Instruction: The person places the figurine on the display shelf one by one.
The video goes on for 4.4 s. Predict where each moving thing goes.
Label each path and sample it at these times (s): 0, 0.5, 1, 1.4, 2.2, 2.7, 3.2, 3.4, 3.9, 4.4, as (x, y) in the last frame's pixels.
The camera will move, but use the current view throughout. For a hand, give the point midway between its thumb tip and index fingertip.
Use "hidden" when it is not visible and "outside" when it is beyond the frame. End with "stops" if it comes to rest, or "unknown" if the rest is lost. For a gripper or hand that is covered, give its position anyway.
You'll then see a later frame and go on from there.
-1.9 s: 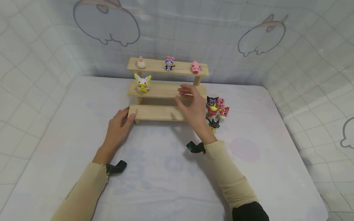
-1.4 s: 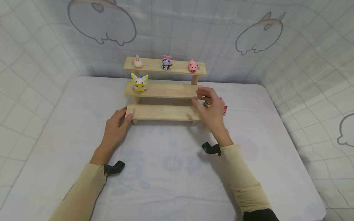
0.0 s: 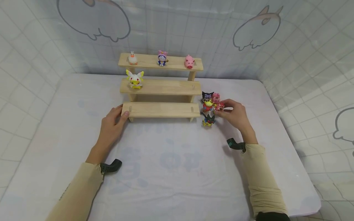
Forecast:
pink bear figurine with red hat and white outfit: (219, 107) (219, 107) (224, 102) (226, 98) (220, 93) (201, 88) (185, 85) (179, 83) (170, 82) (164, 81)
right hand: (214, 108) (213, 109) (218, 104) (220, 100) (214, 96) (196, 89) (179, 86) (172, 85) (163, 84) (159, 83)

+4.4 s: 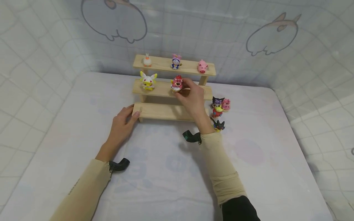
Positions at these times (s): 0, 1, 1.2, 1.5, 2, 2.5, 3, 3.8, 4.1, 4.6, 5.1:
pink bear figurine on round yellow base: (226, 105) (226, 105) (226, 105) (226, 105) (226, 105) (226, 105) (226, 105) (227, 104) (230, 103) (235, 97) (234, 95)
right hand: (171, 86) (178, 89) (182, 90) (193, 92) (216, 94) (226, 96) (223, 101) (222, 103) (224, 101) (231, 95) (229, 93)

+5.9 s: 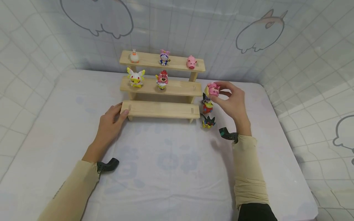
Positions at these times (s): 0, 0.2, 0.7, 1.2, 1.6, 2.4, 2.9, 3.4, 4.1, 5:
pink bear figurine on round yellow base: (212, 90) (207, 90) (196, 91) (193, 91) (190, 88) (189, 86) stops
right hand: (208, 89) (202, 89) (193, 89) (191, 90) (190, 87) (188, 86) (195, 87) (212, 98) (207, 115) (204, 121)

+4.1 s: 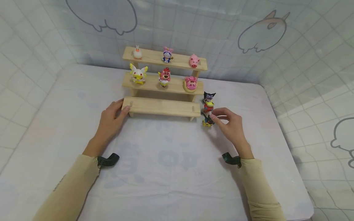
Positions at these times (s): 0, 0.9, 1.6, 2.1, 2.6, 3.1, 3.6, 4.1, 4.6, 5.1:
black-hooded yellow figurine: (208, 120) (208, 120) (208, 119) (208, 119) (209, 120) (211, 119) (211, 118) (210, 115) (198, 111) (182, 111)
right hand: (208, 114) (205, 120) (204, 121) (204, 121) (205, 121) (207, 121) (207, 120) (206, 116) (193, 112) (177, 112)

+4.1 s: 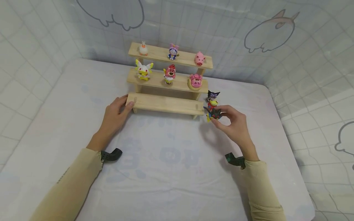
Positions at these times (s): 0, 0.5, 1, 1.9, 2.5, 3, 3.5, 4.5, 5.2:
black-hooded yellow figurine: (213, 114) (202, 110) (186, 109) (160, 103) (150, 101) (145, 100) stops
right hand: (210, 115) (197, 110) (181, 109) (154, 104) (143, 102) (138, 101) (136, 99) (173, 103) (208, 97)

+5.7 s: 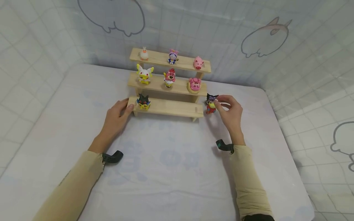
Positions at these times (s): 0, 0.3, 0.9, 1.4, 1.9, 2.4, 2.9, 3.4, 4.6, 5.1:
green alien figurine in red outfit: (211, 108) (211, 108) (211, 106) (211, 106) (214, 105) (209, 104) (205, 103) (196, 105) (171, 102) (168, 101)
right hand: (213, 99) (212, 101) (208, 105) (207, 107) (210, 105) (205, 106) (201, 105) (191, 106) (164, 102) (161, 102)

